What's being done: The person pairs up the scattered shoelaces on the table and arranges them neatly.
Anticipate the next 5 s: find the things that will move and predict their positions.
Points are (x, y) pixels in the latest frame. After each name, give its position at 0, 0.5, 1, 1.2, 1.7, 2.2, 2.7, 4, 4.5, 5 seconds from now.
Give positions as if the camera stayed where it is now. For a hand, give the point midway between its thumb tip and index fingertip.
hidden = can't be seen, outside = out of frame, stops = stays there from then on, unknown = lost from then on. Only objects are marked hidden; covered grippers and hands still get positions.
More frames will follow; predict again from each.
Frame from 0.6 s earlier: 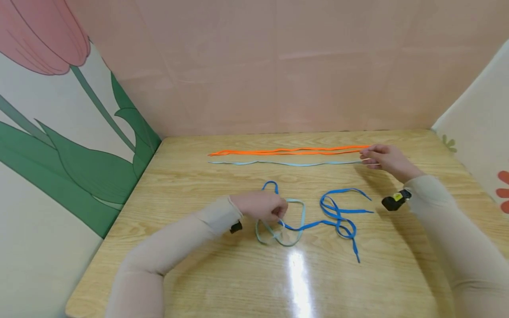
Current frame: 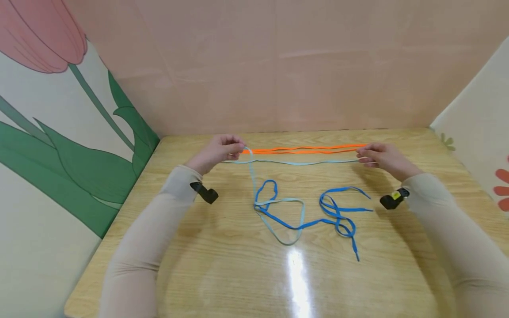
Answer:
light blue shoelace: (302, 210) (301, 212) (294, 203) (292, 203) (309, 219) (276, 207) (298, 204) (299, 204) (301, 203) (286, 205)
dark blue shoelace: (282, 223) (282, 223) (281, 225) (280, 222) (274, 208) (261, 232) stops
right hand: (368, 151) (321, 187) (317, 229) (314, 220) (300, 204) (295, 230) (287, 239) (284, 233) (286, 237) (306, 207)

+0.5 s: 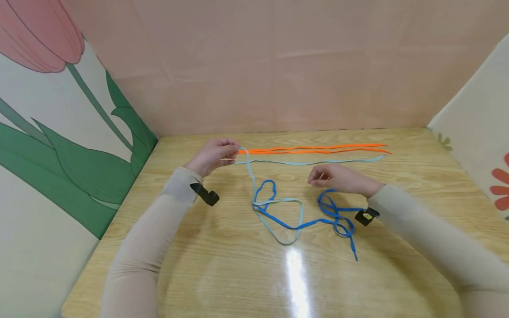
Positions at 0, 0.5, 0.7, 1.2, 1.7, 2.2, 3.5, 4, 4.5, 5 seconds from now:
light blue shoelace: (301, 209) (295, 200) (292, 200) (310, 216) (277, 205) (299, 201) (300, 201) (302, 200) (287, 202) hidden
dark blue shoelace: (280, 222) (282, 222) (282, 219) (277, 204) (267, 226) stops
right hand: (321, 184) (317, 225) (315, 217) (301, 200) (297, 226) (288, 236) (285, 230) (288, 234) (307, 203) unknown

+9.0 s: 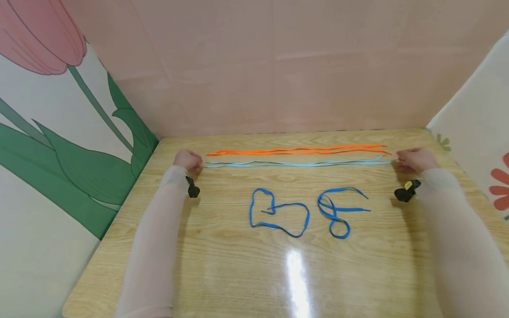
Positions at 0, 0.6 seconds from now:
left hand: (211, 160) (232, 151)
right hand: (404, 153) (383, 137)

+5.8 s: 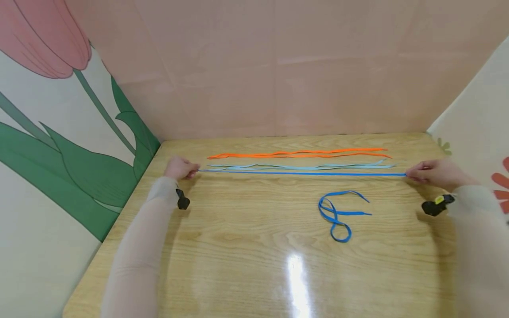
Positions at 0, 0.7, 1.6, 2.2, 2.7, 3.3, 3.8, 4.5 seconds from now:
left hand: (207, 168) (208, 176) (212, 177) (215, 177) (214, 176) (249, 164) (269, 172) (322, 177)
right hand: (416, 176) (413, 179) (410, 179) (410, 179) (410, 177) (384, 176) (368, 195) (363, 181)

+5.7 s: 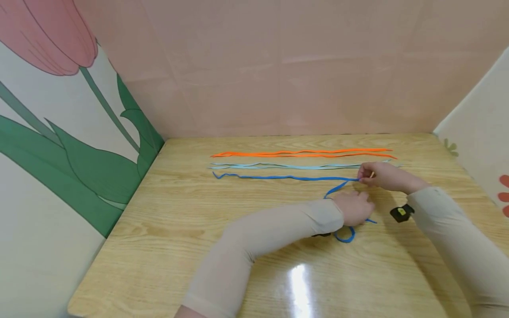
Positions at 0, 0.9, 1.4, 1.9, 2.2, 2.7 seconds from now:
dark blue shoelace: (342, 231) (315, 173) (311, 139) (309, 159) (309, 172) (308, 181)
left hand: (377, 215) (279, 126) (199, 128) (210, 154) (217, 163) (222, 169)
right hand: (370, 181) (400, 152) (441, 146) (428, 162) (421, 173) (416, 177)

